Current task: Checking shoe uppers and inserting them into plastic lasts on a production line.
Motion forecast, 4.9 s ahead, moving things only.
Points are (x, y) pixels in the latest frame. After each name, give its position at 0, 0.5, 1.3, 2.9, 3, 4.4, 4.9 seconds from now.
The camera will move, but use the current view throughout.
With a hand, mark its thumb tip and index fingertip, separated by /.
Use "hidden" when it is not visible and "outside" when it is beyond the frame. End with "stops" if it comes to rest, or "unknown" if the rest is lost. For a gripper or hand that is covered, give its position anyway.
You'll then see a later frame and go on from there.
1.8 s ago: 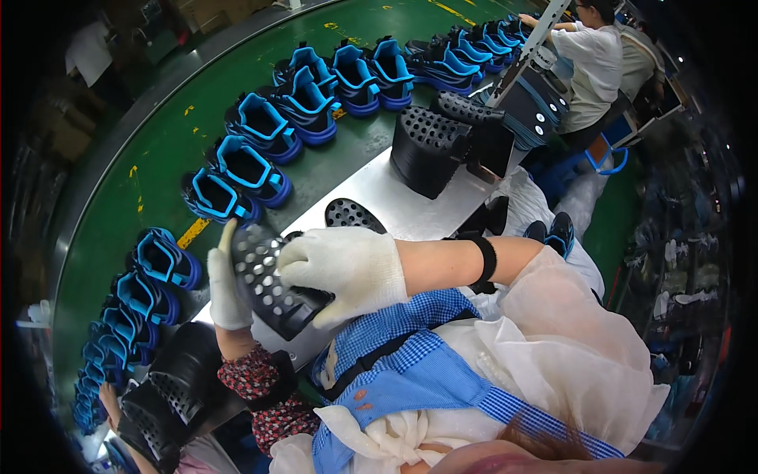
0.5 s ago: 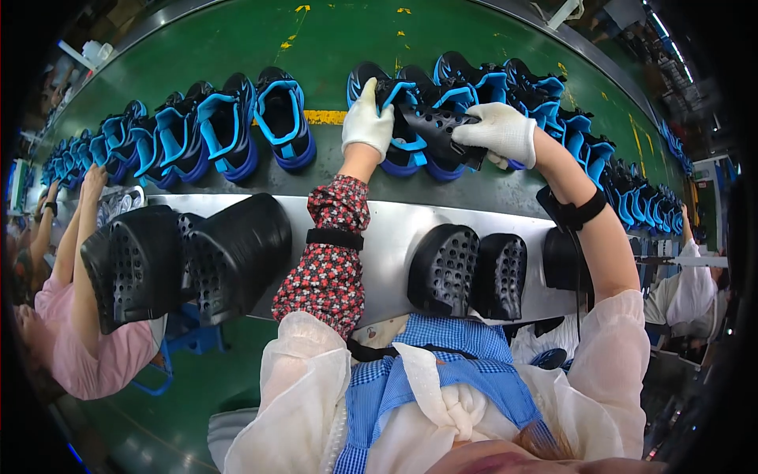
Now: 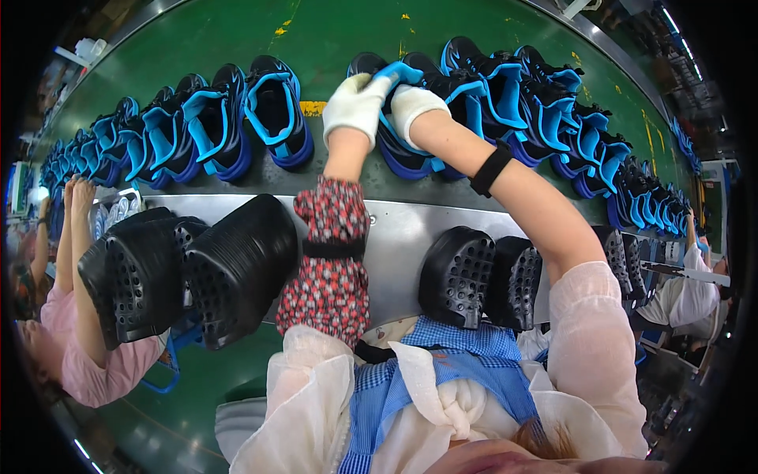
black perforated plastic shoe insert: (521, 282) (521, 282) (521, 282) (483, 159) (481, 155) hidden hidden
black perforated plastic shoe insert: (464, 277) (464, 277) (464, 277) (464, 277) (464, 277) (464, 277) (499, 266)
black and blue sneaker: (391, 116) (384, 112) (393, 114) (361, 120) stops
black and blue sneaker: (444, 107) (444, 107) (444, 107) (444, 107) (425, 101) (394, 107) (388, 107)
left hand: (379, 81)/(366, 84) (435, 159)/(423, 152) (402, 132)/(384, 104) (471, 165)/(458, 145) (469, 164)/(451, 138) (430, 135)/(416, 101) (465, 189)/(444, 163)
right hand: (400, 117)/(398, 108) (381, 107)/(382, 99) (538, 305)/(556, 265) (504, 180)/(514, 187) (501, 167)/(514, 177) (508, 304)/(514, 271) (501, 308)/(509, 282)

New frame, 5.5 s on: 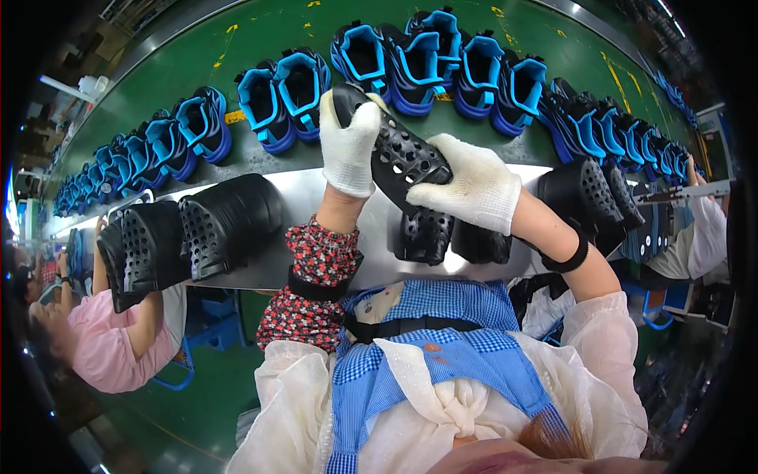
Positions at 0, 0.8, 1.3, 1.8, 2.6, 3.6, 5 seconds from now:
black perforated plastic shoe insert: (393, 152) (394, 81) hidden hidden hidden hidden hidden
black perforated plastic shoe insert: (482, 239) (482, 239) (482, 239) (482, 239) (482, 239) (518, 213) (414, 85)
black and blue sneaker: (361, 62) (362, 73) (362, 89) (355, 89) (417, 94) (313, 93) (313, 93)
black and blue sneaker: (411, 71) (411, 71) (411, 71) (400, 74) (466, 84) (479, 85) (394, 88)
left hand: (371, 107)/(366, 95) (392, 106)/(391, 95) (401, 128)/(393, 131) (378, 124)/(356, 121) (446, 130)/(428, 134) (431, 125)/(426, 105) (431, 123)/(416, 113)
right hand: (414, 191)/(432, 158) (404, 79)/(428, 78) (376, 98)/(372, 95) (393, 58)/(399, 59) (494, 123)/(501, 115) (507, 248)/(528, 222) (427, 88)/(445, 89)

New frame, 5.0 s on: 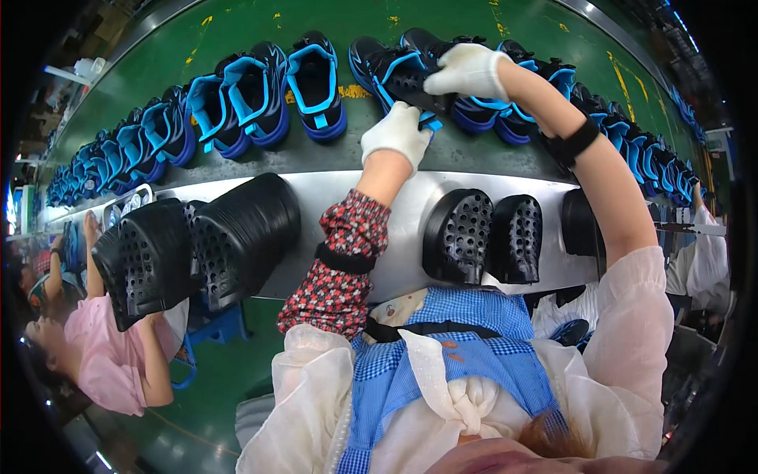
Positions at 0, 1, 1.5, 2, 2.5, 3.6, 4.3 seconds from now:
black perforated plastic shoe insert: (464, 236) (464, 236) (458, 230) (456, 199) (454, 127) (433, 90) hidden
black and blue sneaker: (393, 81) (346, 101) (328, 91) stops
black and blue sneaker: (456, 89) (456, 89) (456, 89) (456, 89) (456, 89) (409, 84) (396, 88)
left hand: (433, 124)/(417, 110) (370, 110)/(354, 92) (411, 151)/(396, 133) (429, 142)/(436, 123) (402, 94)/(418, 87) (441, 140)/(426, 134) (441, 143)/(427, 134)
right hand: (432, 87)/(452, 86) (448, 219)/(452, 190) (468, 271)/(474, 239) (482, 253)/(493, 191) (478, 153)/(500, 148) (444, 84)/(466, 90) (403, 89)/(400, 86)

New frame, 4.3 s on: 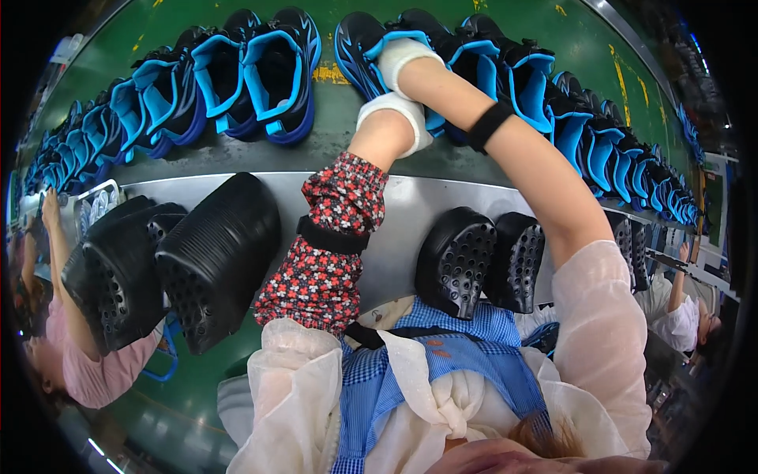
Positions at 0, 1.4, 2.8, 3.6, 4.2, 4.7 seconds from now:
black perforated plastic shoe insert: (521, 262) (527, 237) hidden hidden hidden hidden
black perforated plastic shoe insert: (464, 262) (464, 262) (464, 262) (464, 262) (518, 266) (516, 252)
black and blue sneaker: (379, 69) (334, 67) stops
black and blue sneaker: (456, 65) (456, 65) (415, 58) (410, 67) (388, 66) (388, 66)
left hand: (429, 135)/(412, 121) (514, 189)/(509, 155) (451, 119)/(435, 114) (430, 99)/(414, 93) (485, 158)/(464, 132) (474, 147)/(474, 101)
right hand: (388, 66)/(384, 60) (527, 290)/(558, 246) (420, 67)/(432, 67) (464, 180)/(468, 143) (506, 282)/(515, 240) (522, 283)/(522, 233)

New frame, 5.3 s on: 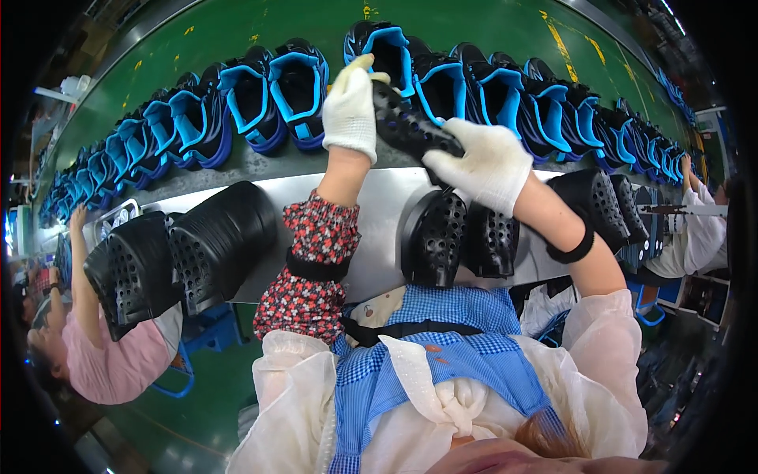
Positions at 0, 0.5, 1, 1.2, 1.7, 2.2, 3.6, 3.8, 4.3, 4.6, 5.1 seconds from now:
black perforated plastic shoe insert: (495, 237) (495, 237) (495, 237) (495, 237) (512, 228) (509, 230) hidden hidden hidden hidden hidden
black perforated plastic shoe insert: (438, 238) (438, 238) (438, 238) (438, 238) (438, 238) (438, 238) (438, 238) (438, 238) (438, 238) (438, 238) (468, 227)
black and blue sneaker: (381, 59) (370, 82) (365, 87) (363, 83) (360, 79) (347, 87) (335, 90) stops
black and blue sneaker: (441, 89) (441, 89) (441, 89) (441, 89) (441, 89) (441, 89) (403, 82) (398, 84) (398, 85) (378, 92) (354, 85)
left hand: (354, 74)/(373, 60) (417, 129)/(406, 124) (413, 139)/(403, 131) (411, 132)/(393, 128) (391, 81)/(373, 88) (386, 121)/(371, 97) (445, 131)/(431, 124) (444, 130)/(430, 125) (434, 130)/(420, 129) (400, 117)/(384, 106) (429, 144)/(415, 122)
right hand: (434, 154)/(451, 148) (399, 78)/(404, 73) (370, 87)/(367, 81) (370, 88)/(369, 81) (504, 264)/(517, 219) (508, 254)/(527, 220) (428, 84)/(437, 83) (413, 94)/(412, 94) (396, 79)/(396, 80) (464, 204)/(462, 172) (481, 274)/(489, 230)

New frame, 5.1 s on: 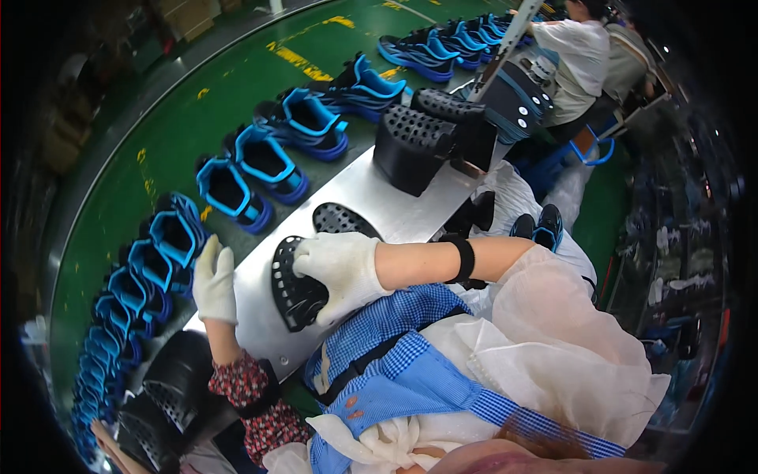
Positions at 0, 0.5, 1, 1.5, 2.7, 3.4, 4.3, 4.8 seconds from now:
black perforated plastic shoe insert: (298, 282) (236, 271) (251, 230) hidden hidden hidden hidden hidden
black perforated plastic shoe insert: (345, 224) (345, 224) (345, 224) (345, 224) (360, 220) (296, 226) (267, 182) hidden
black and blue sneaker: (232, 193) (232, 193) (232, 193) (215, 196) (195, 207) (200, 226) stops
black and blue sneaker: (268, 164) (268, 164) (268, 164) (268, 164) (268, 164) (268, 164) (232, 180) (241, 186)
left hand: (225, 250)/(216, 238) (200, 251)/(195, 231) (212, 232)/(208, 223) (262, 211)/(254, 208) (218, 203)/(216, 216) (247, 208)/(283, 185) (280, 201)/(263, 190) (284, 209)/(282, 209)
right hand: (326, 314)/(309, 273) (275, 289)/(272, 250) (258, 235)/(277, 219) (228, 198)/(226, 193) (391, 249)/(371, 210) (339, 256)/(302, 207) (266, 178)/(293, 167) (234, 195)/(233, 191)

